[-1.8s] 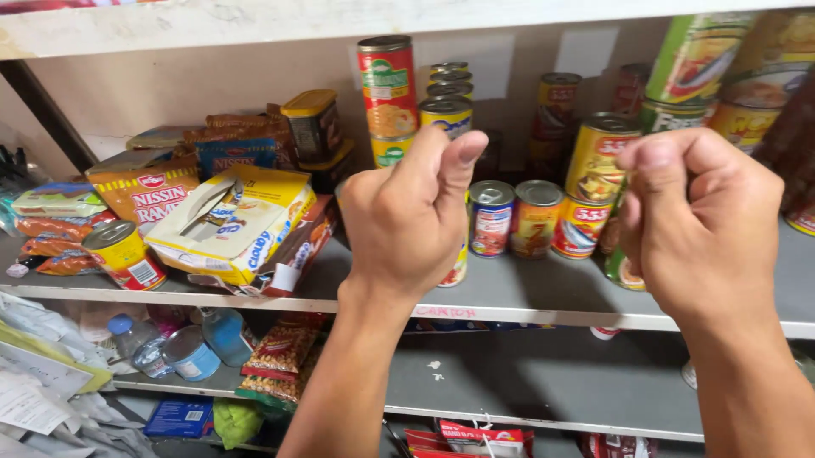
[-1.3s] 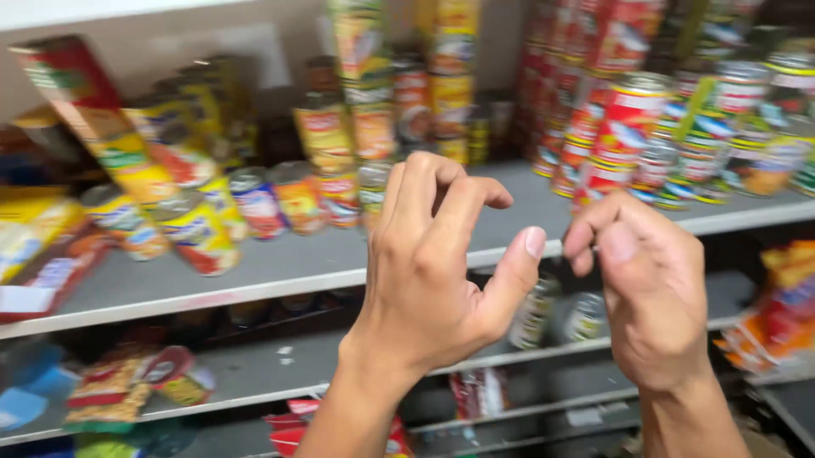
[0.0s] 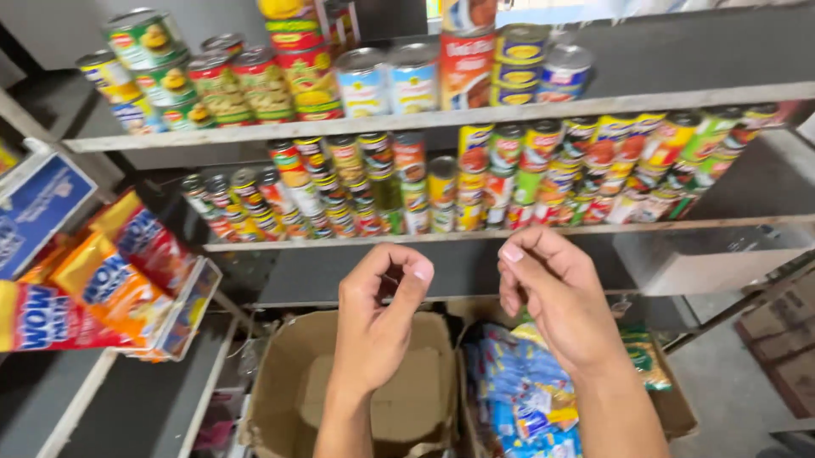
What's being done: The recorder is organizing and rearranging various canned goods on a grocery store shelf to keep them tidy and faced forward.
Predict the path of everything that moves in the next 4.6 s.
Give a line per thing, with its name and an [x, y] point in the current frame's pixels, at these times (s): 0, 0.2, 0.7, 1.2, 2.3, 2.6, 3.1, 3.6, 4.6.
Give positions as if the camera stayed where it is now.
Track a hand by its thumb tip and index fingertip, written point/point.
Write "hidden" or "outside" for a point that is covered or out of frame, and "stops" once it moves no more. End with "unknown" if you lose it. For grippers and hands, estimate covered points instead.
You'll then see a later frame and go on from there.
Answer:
green Fresca sardines can: [714, 126] [714, 126] [714, 126] [714, 126] [733, 122] [748, 123] outside [725, 200] outside
black Family's sardines can: [751, 122] [751, 122] [751, 122] [751, 122] [767, 119] [809, 109] outside outside [459, 384]
left hand: [425, 269]/[424, 278] [546, 242]/[543, 251] [647, 206]/[644, 212] [726, 164]/[711, 152] [760, 123]/[722, 107] [770, 132]/[737, 103] outside [707, 176]/[713, 167] outside/[313, 418]
right hand: [512, 250]/[509, 257] [606, 234]/[604, 244] [698, 205]/[696, 212] [781, 149]/[777, 156] [743, 137]/[738, 112] [771, 127]/[768, 101] outside outside/[780, 149] [448, 314]/[405, 371]

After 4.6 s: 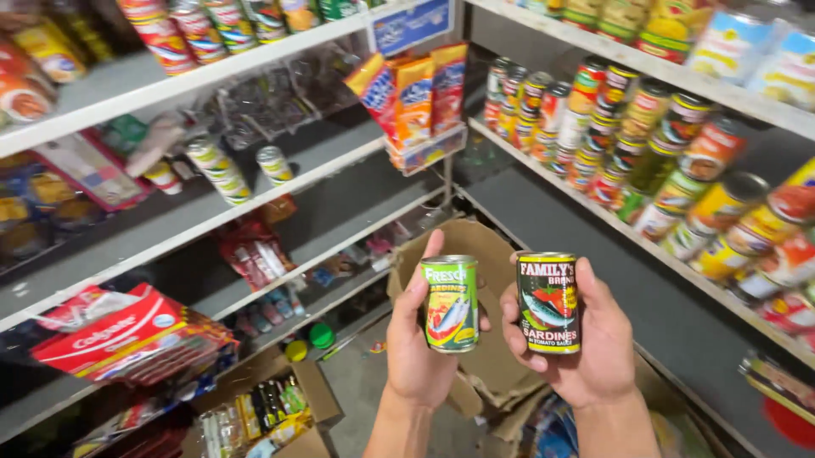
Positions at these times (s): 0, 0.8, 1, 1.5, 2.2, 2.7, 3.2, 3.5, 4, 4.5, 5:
green Fresca sardines can: [450, 303] [257, 237] [229, 192] [216, 118] [182, 9] outside outside outside outside outside outside
black Family's sardines can: [549, 303] [350, 196] [307, 157] [289, 86] outside outside outside hidden hidden hidden hidden
left hand: [422, 281]/[444, 235] [220, 218]/[230, 177] [190, 167]/[200, 137] [198, 94]/[189, 77] outside outside outside outside outside outside outside
right hand: [593, 260]/[520, 265] [366, 146]/[311, 164] [327, 101]/[275, 129] [273, 73]/[266, 73] outside outside outside outside outside outside outside

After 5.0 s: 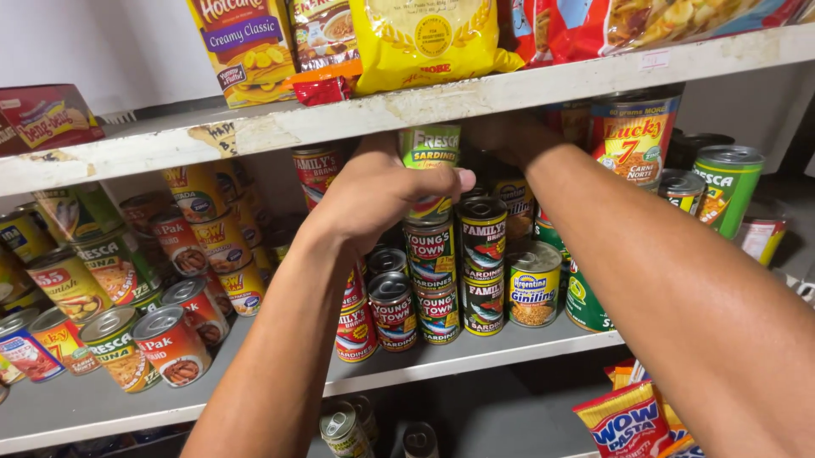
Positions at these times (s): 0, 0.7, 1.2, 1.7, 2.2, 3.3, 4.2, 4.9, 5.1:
green Fresca sardines can: [430, 159] [430, 158] [430, 162] [428, 164] [408, 163] [455, 332] [253, 351] [160, 374] [143, 369]
left hand: [463, 184]/[451, 196] [462, 183]/[455, 185] [465, 183]/[458, 184] [463, 188]/[459, 178] [446, 181]/[437, 187] [383, 301]/[426, 256] [188, 377]/[230, 295] [47, 405]/[143, 325] [48, 391]/[134, 318]
right hand: [436, 113]/[428, 90] [444, 103]/[439, 89] [446, 108]/[437, 97] [445, 125]/[439, 102] [463, 126]/[467, 99] [520, 304]/[482, 286] [304, 331]/[289, 313] [203, 371]/[217, 339] [166, 373]/[184, 337]

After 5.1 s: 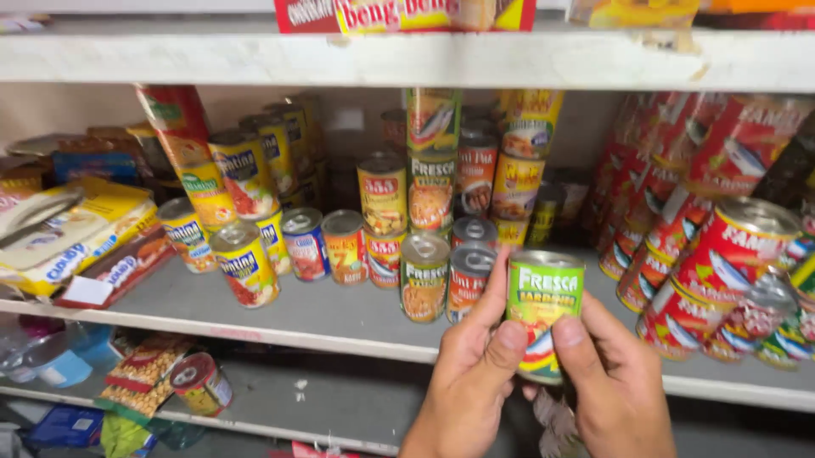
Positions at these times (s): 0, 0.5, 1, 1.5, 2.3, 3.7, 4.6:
green Fresca sardines can: [544, 314] [461, 247] [423, 256] [508, 184] [533, 143] [504, 131] [515, 131]
left hand: [513, 321]/[507, 253] [437, 271]/[425, 191] [394, 273]/[393, 201] [403, 119]/[396, 101] [453, 118]/[442, 68] [443, 181]/[425, 125] [439, 180]/[421, 144]
right hand: [569, 324]/[544, 285] [470, 268]/[454, 231] [420, 285]/[420, 236] [504, 197]/[509, 172] [523, 145]/[538, 114] [496, 125]/[508, 91] [513, 126]/[523, 95]

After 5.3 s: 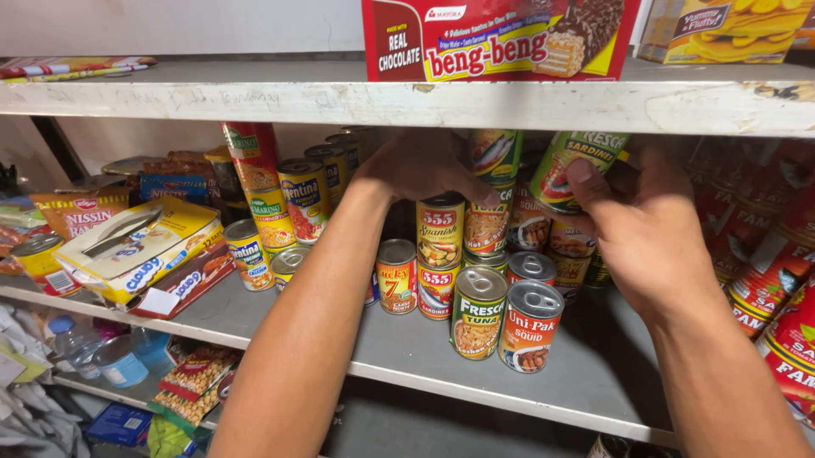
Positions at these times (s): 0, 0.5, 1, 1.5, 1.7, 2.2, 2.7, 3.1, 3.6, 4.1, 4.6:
green Fresca sardines can: [576, 168] [570, 166] [559, 163] [551, 163] [548, 162] [531, 191] [539, 185] [527, 173] [544, 170] [555, 174] [513, 203]
green Fresca sardines can: [494, 155] [487, 150] [492, 144] [490, 142] [495, 141] [494, 136] [496, 129] [497, 131] [489, 139] stops
green Fresca tuna can: [488, 220] [484, 211] [488, 201] [482, 200] [483, 200] [479, 201] [475, 197] [471, 197] [463, 200] [460, 200] [453, 187]
left hand: [490, 209]/[476, 181] [488, 199]/[490, 149] [492, 191]/[489, 148] [491, 191]/[478, 154] [490, 193]/[476, 159] [491, 179]/[478, 155] [509, 157]/[502, 96] [496, 147]/[499, 114] [500, 139]/[501, 109] [500, 136]/[504, 117] [506, 150]/[502, 112]
right hand: [573, 166]/[583, 135] [570, 160]/[581, 129] [557, 154]/[572, 106] [551, 155]/[562, 126] [549, 158]/[558, 128] [529, 206]/[550, 166] [536, 196]/[553, 164] [525, 182]/[541, 160] [544, 179]/[557, 158] [551, 186]/[566, 154] [511, 215]/[535, 178]

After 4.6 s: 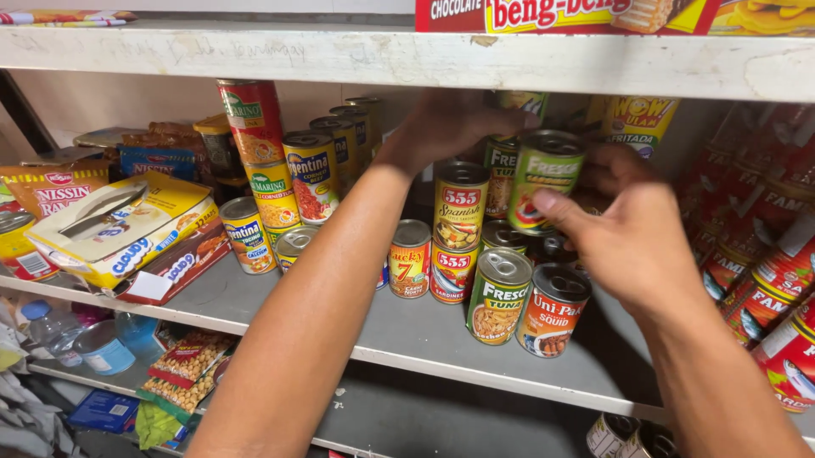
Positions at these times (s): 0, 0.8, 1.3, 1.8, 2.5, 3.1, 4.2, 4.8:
green Fresca sardines can: [545, 181] [511, 199] [512, 198] [512, 198] hidden hidden hidden hidden
left hand: [532, 124]/[527, 83] [495, 163]/[485, 139] [491, 205]/[485, 155] [604, 249]/[572, 261] unknown
right hand: [540, 193]/[565, 155] [511, 210]/[551, 170] [516, 227]/[552, 178] [724, 241]/[685, 291] unknown

